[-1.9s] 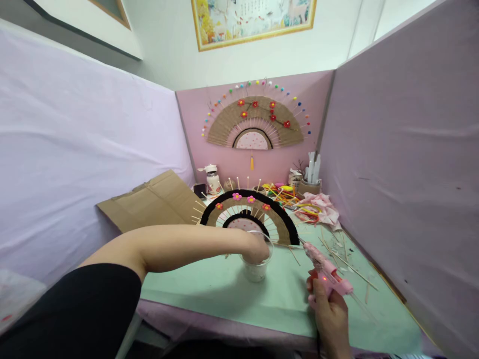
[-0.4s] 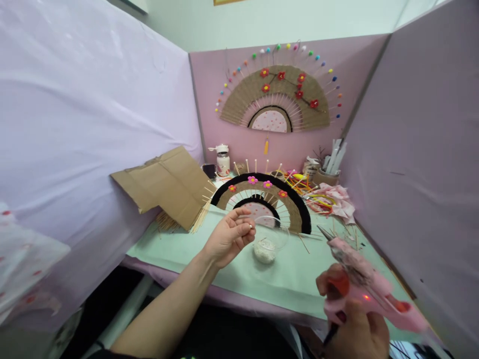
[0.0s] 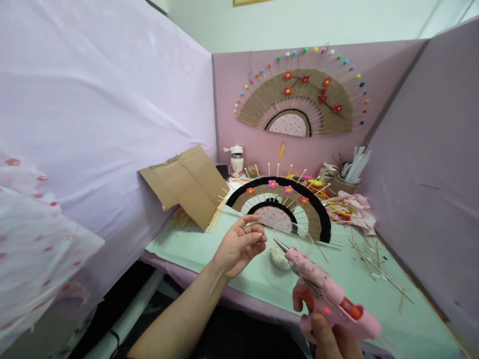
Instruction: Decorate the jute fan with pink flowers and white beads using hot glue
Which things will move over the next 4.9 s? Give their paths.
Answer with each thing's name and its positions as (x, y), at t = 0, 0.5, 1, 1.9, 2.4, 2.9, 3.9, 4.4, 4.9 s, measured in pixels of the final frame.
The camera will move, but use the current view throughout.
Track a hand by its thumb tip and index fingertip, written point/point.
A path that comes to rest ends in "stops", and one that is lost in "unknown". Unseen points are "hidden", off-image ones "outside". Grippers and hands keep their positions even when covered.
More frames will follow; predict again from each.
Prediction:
pink hot glue gun: (326, 293) (302, 283) (297, 288) (292, 289) (291, 289) (291, 289) (290, 288) (290, 288) (316, 303)
small white bead: (263, 236) (251, 237) (252, 239) (252, 241) (251, 242) (251, 242) (251, 241) (250, 241) (248, 237)
left hand: (263, 235)/(257, 219) (249, 236)/(246, 221) (250, 234)/(248, 223) (252, 237)/(246, 221) (252, 238)/(246, 221) (252, 238)/(246, 221) (252, 237)/(246, 222) (251, 237)/(245, 222) (246, 232)/(241, 218)
right hand: (313, 305)/(300, 298) (289, 298)/(279, 291) (283, 298)/(276, 272) (279, 299)/(274, 264) (277, 299)/(272, 260) (278, 299)/(272, 262) (277, 297)/(270, 262) (277, 298)/(271, 262) (292, 305)/(284, 274)

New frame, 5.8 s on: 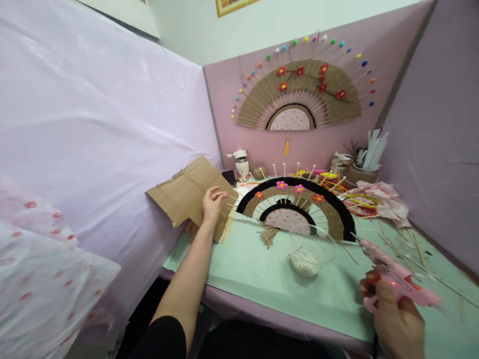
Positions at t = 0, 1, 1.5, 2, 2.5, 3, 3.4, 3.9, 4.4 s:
pink hot glue gun: (395, 276) (392, 276) (392, 276) (392, 276) (390, 275) (390, 275) (380, 271) (376, 268) (377, 268)
left hand: (227, 193)/(219, 188) (228, 194)/(223, 189) (228, 194)/(223, 189) (229, 194)/(225, 188) (228, 195)/(224, 190) (229, 200)/(229, 196) stops
right hand: (377, 274)/(366, 279) (376, 276)/(364, 280) (374, 275)/(363, 279) (375, 275)/(364, 279) (373, 274)/(362, 278) (372, 275)/(363, 277) (364, 270)/(358, 276) (359, 268)/(355, 272) (361, 269)/(356, 271)

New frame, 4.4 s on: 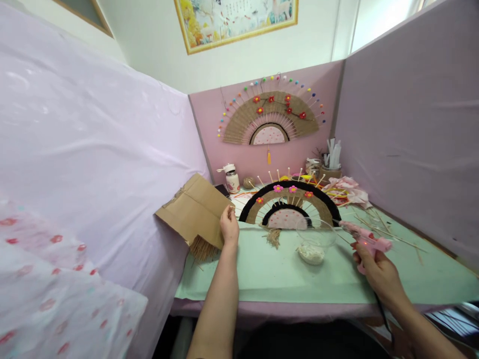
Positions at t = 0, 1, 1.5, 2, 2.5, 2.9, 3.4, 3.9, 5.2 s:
black-trimmed jute fan: (287, 203) (287, 203) (287, 203) (288, 201) (295, 212) stops

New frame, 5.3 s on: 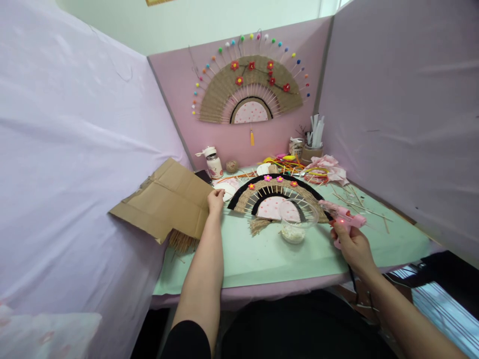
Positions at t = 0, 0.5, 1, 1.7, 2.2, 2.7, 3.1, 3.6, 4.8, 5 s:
pink hot glue gun: (344, 216) (344, 216) (343, 217) (344, 217) (344, 217) (374, 200) (362, 207) (358, 211) (364, 213) (364, 213)
black-trimmed jute fan: (278, 195) (278, 195) (278, 195) (278, 195) (278, 195) (278, 195) (278, 195) (278, 195) (266, 166) (267, 168)
left hand: (223, 190)/(225, 191) (223, 191)/(225, 191) (222, 192)/(225, 189) (221, 192)/(224, 190) (221, 191)/(219, 187) (232, 206)/(224, 198) (237, 212)/(232, 208) (245, 204)/(246, 201) (239, 190)/(236, 183) (251, 195)/(250, 191)
right hand: (335, 222)/(332, 229) (335, 221)/(332, 229) (335, 221)/(331, 229) (335, 221)/(331, 228) (335, 221)/(331, 230) (363, 205)/(363, 207) (358, 210)/(366, 207) (355, 214)/(365, 209) (299, 173)/(292, 171) (299, 174)/(292, 172)

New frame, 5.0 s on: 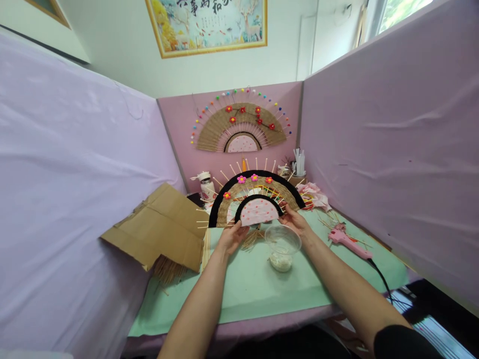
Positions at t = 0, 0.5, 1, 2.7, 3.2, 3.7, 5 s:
black-trimmed jute fan: (257, 194) (253, 193) (250, 180) (210, 142) (142, 116) (138, 128) hidden
left hand: (241, 221)/(241, 216) (242, 218)/(239, 211) (266, 219)/(264, 216) (215, 161)/(214, 165) (157, 131)/(157, 133) (152, 143)/(152, 144) unknown
right hand: (286, 201)/(280, 199) (277, 205)/(271, 203) (269, 198)/(264, 197) (272, 195)/(272, 194) (279, 204)/(279, 201) (278, 207)/(277, 204) (276, 208)/(276, 205)

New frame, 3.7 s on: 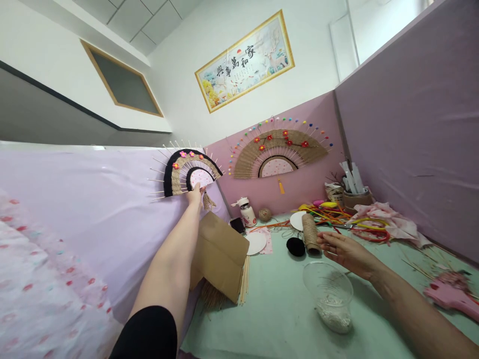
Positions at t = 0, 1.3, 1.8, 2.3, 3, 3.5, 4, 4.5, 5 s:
clear plastic tub of white beads: (330, 299) (330, 299) (330, 299) (330, 299) (334, 294) (270, 198) (281, 203) (291, 204) (291, 204)
tall spool of jute twine: (311, 234) (311, 234) (311, 234) (311, 234) (311, 234) (311, 234) (311, 234) (311, 234) (297, 208)
right hand: (320, 237)/(319, 233) (317, 239)/(317, 235) (318, 238)/(318, 235) (317, 237)/(318, 236) (321, 234)/(321, 235) (319, 233)/(318, 236) (315, 242)/(315, 249) stops

